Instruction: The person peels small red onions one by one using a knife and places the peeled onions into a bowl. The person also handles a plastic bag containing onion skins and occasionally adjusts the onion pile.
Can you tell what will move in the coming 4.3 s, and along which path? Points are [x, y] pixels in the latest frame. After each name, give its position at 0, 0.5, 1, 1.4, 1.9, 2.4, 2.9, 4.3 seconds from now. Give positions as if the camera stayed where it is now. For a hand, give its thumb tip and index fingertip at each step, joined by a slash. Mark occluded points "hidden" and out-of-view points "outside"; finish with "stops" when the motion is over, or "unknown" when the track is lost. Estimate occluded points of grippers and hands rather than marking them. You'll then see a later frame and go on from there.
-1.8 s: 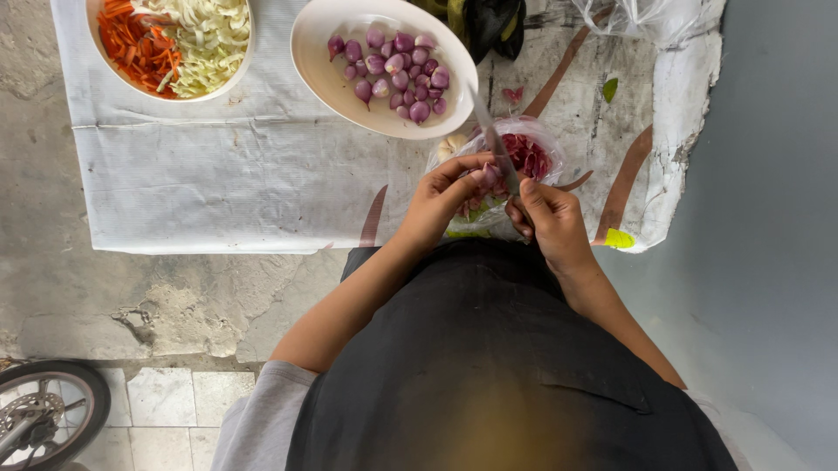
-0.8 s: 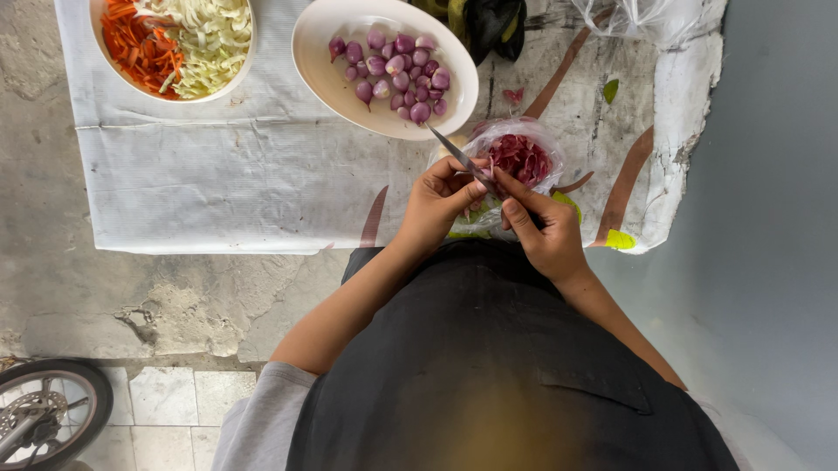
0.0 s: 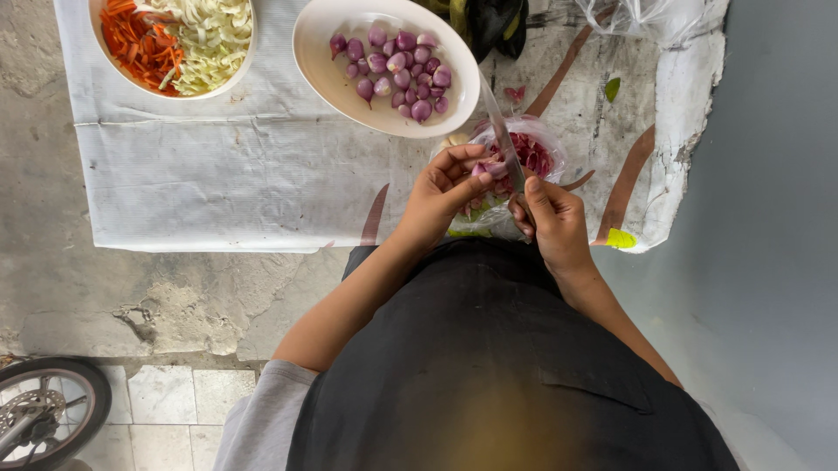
kitchen knife: [508, 154] [510, 151] [546, 148] [554, 147] [550, 152] [574, 144] [518, 171] [483, 184]
small red onion: [486, 171] [493, 168] [506, 188] [503, 192] [503, 187] [485, 189] hidden hidden
left hand: [484, 177]/[484, 152] [481, 178]/[490, 165] [497, 191]/[496, 174] [497, 195]/[495, 179] [497, 191]/[501, 183] [488, 189]/[501, 167] [382, 85]/[347, 34] [490, 194]/[497, 176]
right hand: [531, 178]/[504, 179] [535, 178]/[513, 199] [506, 192]/[508, 182] [520, 181]/[517, 184] [506, 185]/[502, 190] [532, 173]/[524, 176] [502, 198]/[505, 192] [504, 211]/[506, 170]

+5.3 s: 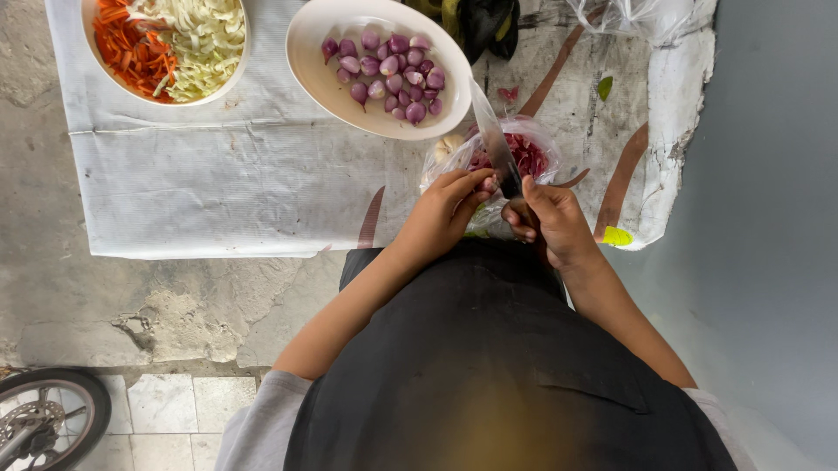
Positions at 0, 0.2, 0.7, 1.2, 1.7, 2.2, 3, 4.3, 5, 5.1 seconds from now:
kitchen knife: [503, 162] [497, 161] [520, 165] [514, 179] [474, 177] [508, 158] [476, 172] [519, 144] [504, 160] [502, 158]
left hand: [487, 195]/[492, 171] [486, 187]/[485, 160] [483, 183]/[498, 170] [476, 182]/[489, 161] [478, 187]/[485, 163] [480, 184]/[490, 162] [474, 180]/[473, 172] [478, 175]/[493, 157] [471, 172]/[467, 167] [471, 171]/[465, 165]
right hand: [531, 179]/[517, 214] [527, 196]/[508, 182] [539, 184]/[517, 171] [518, 191]/[519, 173] [493, 204]/[496, 171] [529, 179]/[503, 191] [497, 199]/[492, 170] [538, 176]/[528, 209] [523, 187]/[502, 169] [520, 188]/[501, 171]

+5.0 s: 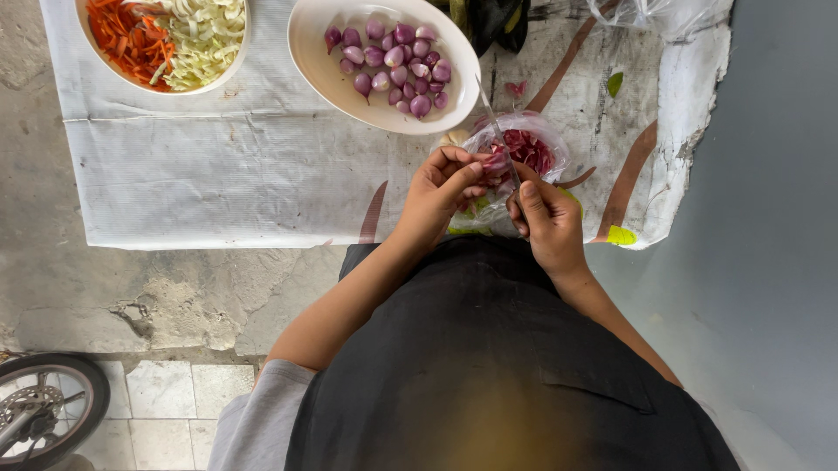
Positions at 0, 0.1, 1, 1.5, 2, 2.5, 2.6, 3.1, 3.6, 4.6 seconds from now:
kitchen knife: [507, 156] [505, 154] [527, 161] [533, 165] [554, 148] [555, 151] [553, 150] [544, 143] [523, 163] [508, 167]
small red onion: [490, 164] [489, 165] [483, 181] [479, 187] [486, 183] [487, 173] [485, 171] [395, 78] hidden hidden
left hand: [473, 167]/[468, 163] [472, 167]/[467, 160] [495, 194]/[491, 164] [495, 195]/[486, 171] [481, 181]/[482, 165] [471, 166]/[485, 158] [469, 162]/[485, 156] [406, 95]/[408, 78] [438, 198]/[452, 182] [490, 203]/[485, 186]
right hand: [526, 184]/[504, 165] [523, 185]/[504, 167] [502, 188]/[504, 179] [505, 191]/[500, 194] [512, 184]/[505, 184] [521, 181]/[519, 183] [520, 181]/[518, 181] [524, 181]/[532, 158] [508, 195]/[509, 175] [497, 199]/[503, 182]

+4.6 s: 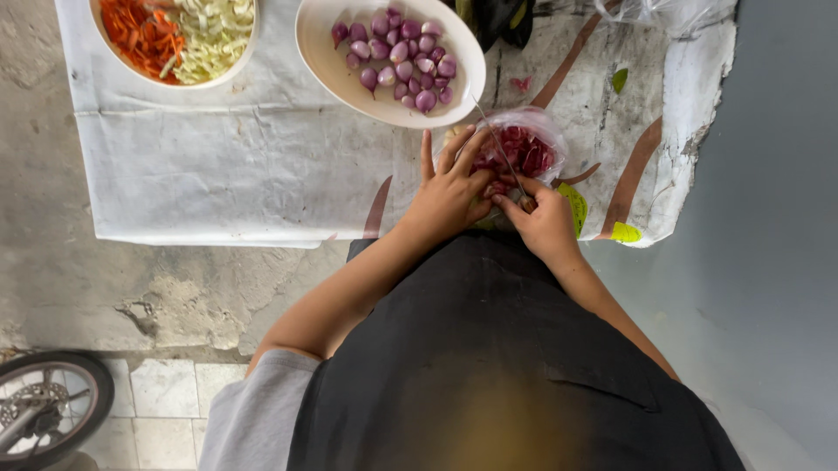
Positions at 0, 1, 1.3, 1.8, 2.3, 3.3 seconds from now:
kitchen knife: [508, 165] [514, 185] [479, 181] [479, 198] [477, 179] [475, 173]
small red onion: [492, 188] [476, 176] [481, 180] [483, 189] [488, 182] [486, 165]
left hand: [490, 201]/[485, 184] [480, 188]/[475, 171] [482, 192]/[486, 169] [479, 197]/[488, 184] [482, 190]/[494, 177] [474, 168]/[492, 150]
right hand: [497, 197]/[503, 180] [528, 197]/[528, 183] [499, 209]/[502, 164] [502, 224]/[493, 179] [502, 209]/[499, 174] [500, 204]/[500, 171]

